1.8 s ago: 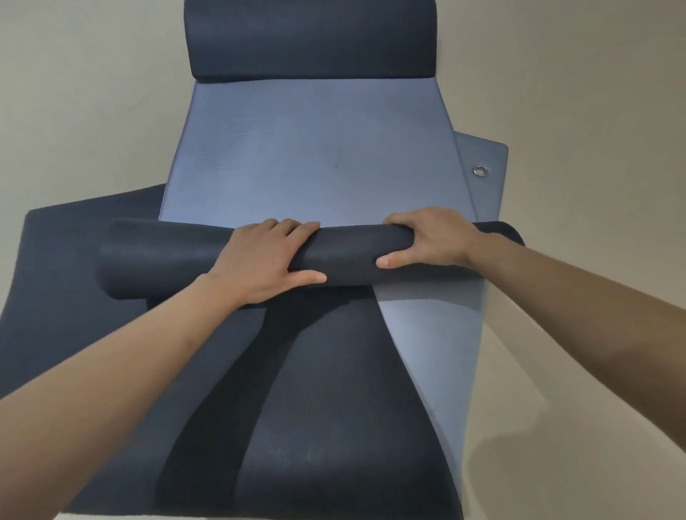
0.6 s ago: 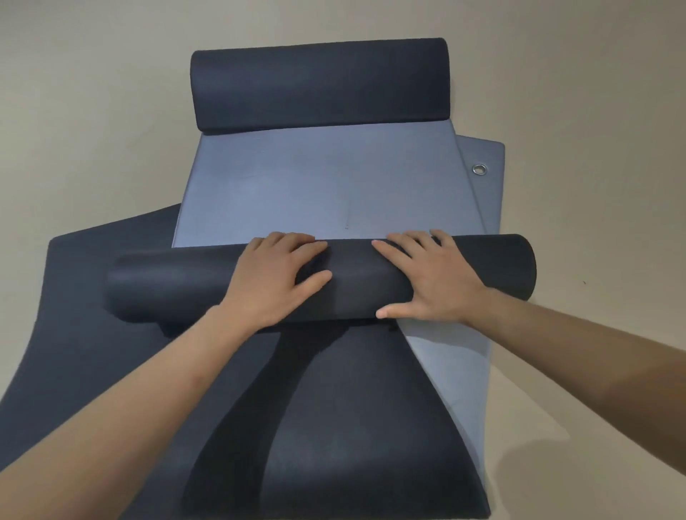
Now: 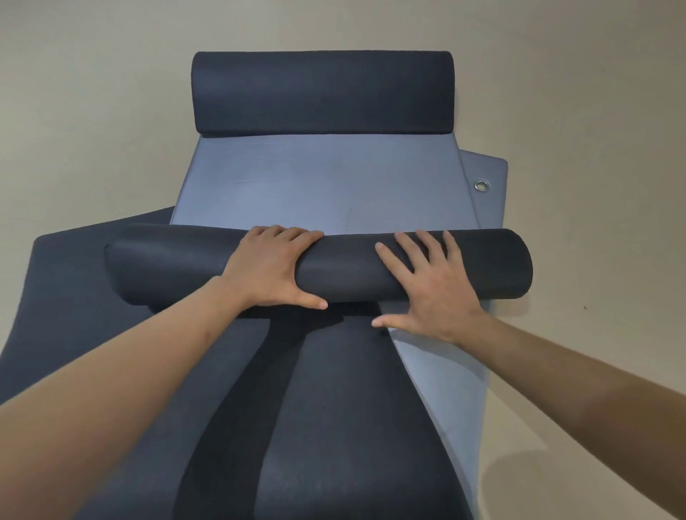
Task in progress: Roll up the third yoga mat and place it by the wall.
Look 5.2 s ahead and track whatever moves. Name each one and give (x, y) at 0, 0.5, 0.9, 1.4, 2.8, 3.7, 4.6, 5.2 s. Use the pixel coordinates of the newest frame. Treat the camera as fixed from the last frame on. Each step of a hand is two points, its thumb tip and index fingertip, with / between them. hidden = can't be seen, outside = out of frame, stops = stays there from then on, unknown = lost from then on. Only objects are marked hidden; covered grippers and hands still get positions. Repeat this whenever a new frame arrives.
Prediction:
blue-grey yoga mat with black underside: (327, 257) (329, 288) (332, 353) (327, 316) (327, 375) (325, 347) (328, 324) (327, 329)
left hand: (329, 306)/(320, 233) (331, 322)/(323, 267) (337, 388)/(333, 334) (353, 382)/(334, 285) (335, 446)/(337, 334) (362, 383)/(353, 305) (358, 332)/(352, 287) (358, 335)/(352, 289)
right hand: (374, 320)/(385, 247) (384, 327)/(386, 266) (403, 386)/(390, 325) (392, 290)/(406, 245) (438, 432)/(408, 340) (413, 280)/(380, 236) (395, 179)/(390, 132) (390, 201)/(373, 150)

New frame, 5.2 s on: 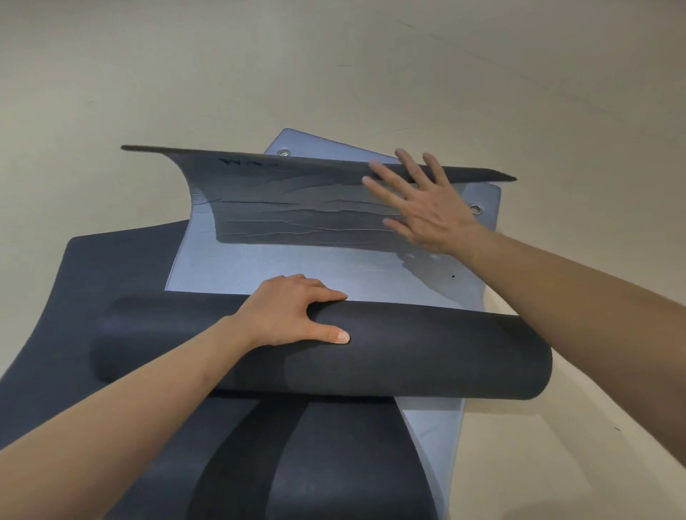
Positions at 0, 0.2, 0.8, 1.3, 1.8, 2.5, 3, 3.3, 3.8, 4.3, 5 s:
blue-grey yoga mat with black underside: (322, 327) (321, 326) (322, 319) (321, 286) (332, 259) (333, 237) (321, 315) (312, 308) (318, 253) (322, 228) (311, 335)
left hand: (347, 332)/(346, 294) (347, 331)/(347, 294) (351, 303)/(339, 280) (341, 361)/(337, 287) (347, 280)/(344, 226) (322, 279)/(320, 210) (316, 361)/(307, 272) (321, 370)/(323, 279) (326, 231)/(315, 196) (318, 271)/(319, 190) (306, 381)/(306, 288)
right hand: (385, 218)/(372, 173) (374, 193)/(379, 143) (378, 371)/(389, 309) (379, 310)/(379, 261) (370, 317)/(387, 247) (369, 266)/(376, 216) (375, 340)/(364, 282) (376, 311)/(371, 258) (380, 316)/(390, 243) (378, 264)/(383, 199) (390, 368)/(378, 292)

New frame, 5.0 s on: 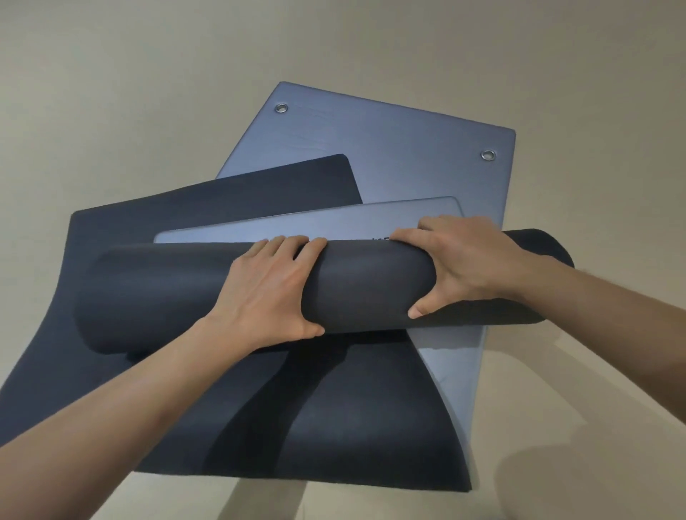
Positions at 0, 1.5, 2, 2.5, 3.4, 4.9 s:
blue-grey yoga mat with black underside: (327, 287) (322, 187) (327, 171) (338, 174) (337, 177) hidden
left hand: (325, 332)/(318, 241) (408, 255)/(412, 164) (424, 234)/(408, 180) (477, 300)/(405, 203) (476, 310)/(396, 215) unknown
right hand: (409, 314)/(392, 240) (480, 206)/(498, 193) (475, 226)/(515, 181) (473, 293)/(489, 231) (472, 288)/(468, 225) unknown

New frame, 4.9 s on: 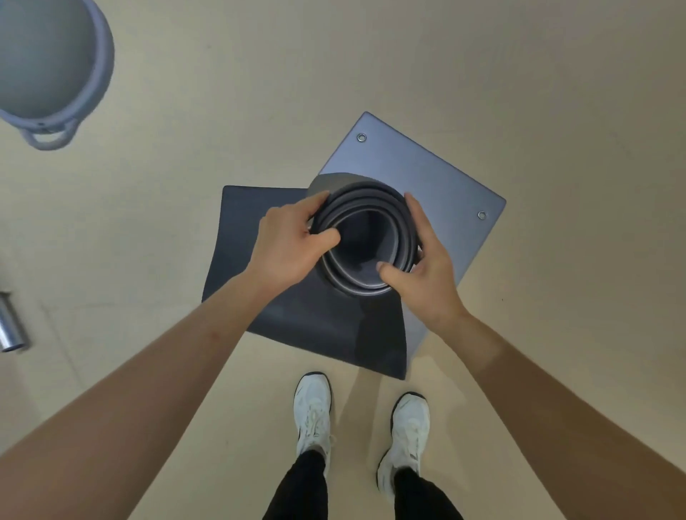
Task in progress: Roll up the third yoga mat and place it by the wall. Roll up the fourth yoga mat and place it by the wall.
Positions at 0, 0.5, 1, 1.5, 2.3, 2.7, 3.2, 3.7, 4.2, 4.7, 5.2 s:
blue-grey yoga mat with black underside: (362, 234) (336, 345) (290, 485) outside outside outside outside outside outside stops
left hand: (332, 232)/(344, 207) (206, 511)/(214, 414) outside outside outside outside outside outside outside outside (168, 491)/(180, 471)
right hand: (380, 267)/(407, 197) (325, 492)/(316, 368) outside outside outside outside outside outside outside outside (299, 383)/(305, 369)

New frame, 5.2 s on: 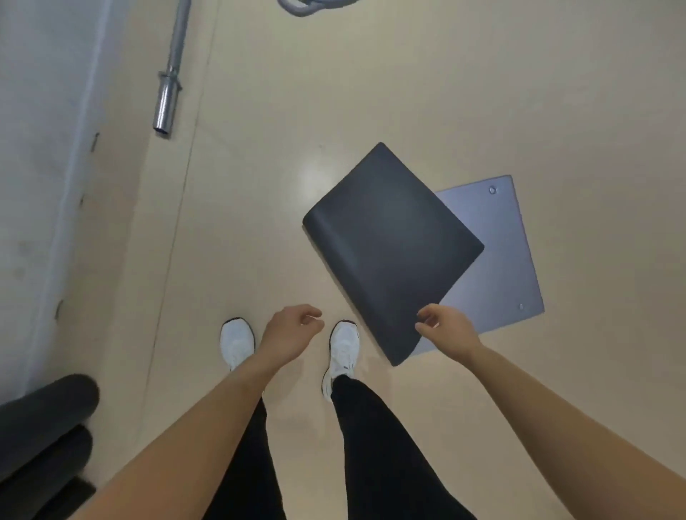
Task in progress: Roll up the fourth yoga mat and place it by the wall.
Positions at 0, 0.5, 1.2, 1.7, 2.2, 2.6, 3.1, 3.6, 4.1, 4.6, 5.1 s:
blue-grey yoga mat with black underside: (423, 255) (423, 255) (412, 254) (454, 273) (470, 280) (473, 282) (465, 284) (446, 299) (404, 319) (402, 395) (411, 480)
left hand: (321, 322)/(322, 316) (363, 265)/(362, 256) (366, 292)/(376, 278) (459, 291)/(497, 288) (479, 300)/(483, 297) (498, 294)/(530, 281) (462, 251)/(459, 243) (420, 309)/(407, 294) (328, 322)/(321, 306) (296, 444)/(295, 433) outside
right hand: (418, 323)/(419, 318) (431, 301)/(433, 306) (439, 299)/(442, 309) (444, 321)/(450, 315) (472, 323)/(481, 321) (456, 321)/(458, 315) (446, 347)/(443, 341) (427, 344)/(441, 324) (372, 388)/(368, 384) (408, 502)/(403, 495) outside

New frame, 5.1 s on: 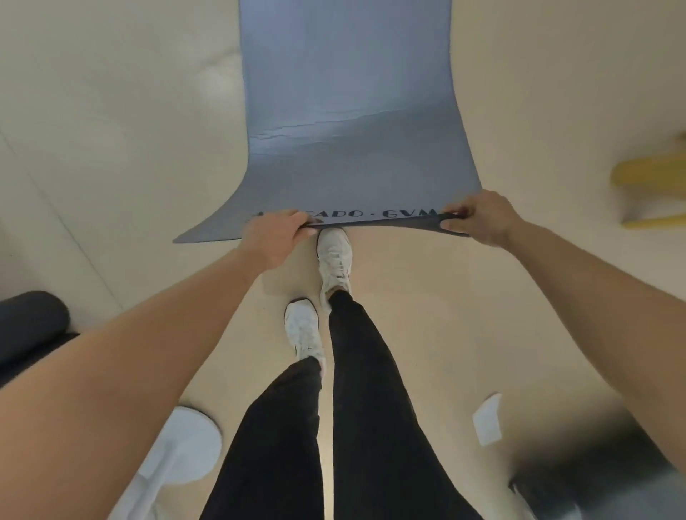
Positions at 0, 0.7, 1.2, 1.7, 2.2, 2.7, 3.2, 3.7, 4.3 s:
blue-grey yoga mat with black underside: (348, 123) (367, 226) (351, 238) (353, 243) (353, 238) (354, 220) (353, 207) (351, 184) (351, 185)
left hand: (313, 224)/(305, 222) (362, 257)/(347, 265) (357, 282)/(344, 254) (352, 286)/(337, 256) (352, 260)/(333, 247) (353, 255)/(348, 234) (347, 239)/(345, 208) (348, 209)/(342, 184) (336, 224)/(326, 192)
right hand: (443, 220)/(442, 218) (399, 305)/(399, 268) (378, 287)/(373, 253) (379, 281)/(372, 262) (374, 274)/(380, 247) (372, 246)/(372, 215) (373, 230)/(384, 205) (379, 214)/(387, 174) (371, 212)/(377, 190)

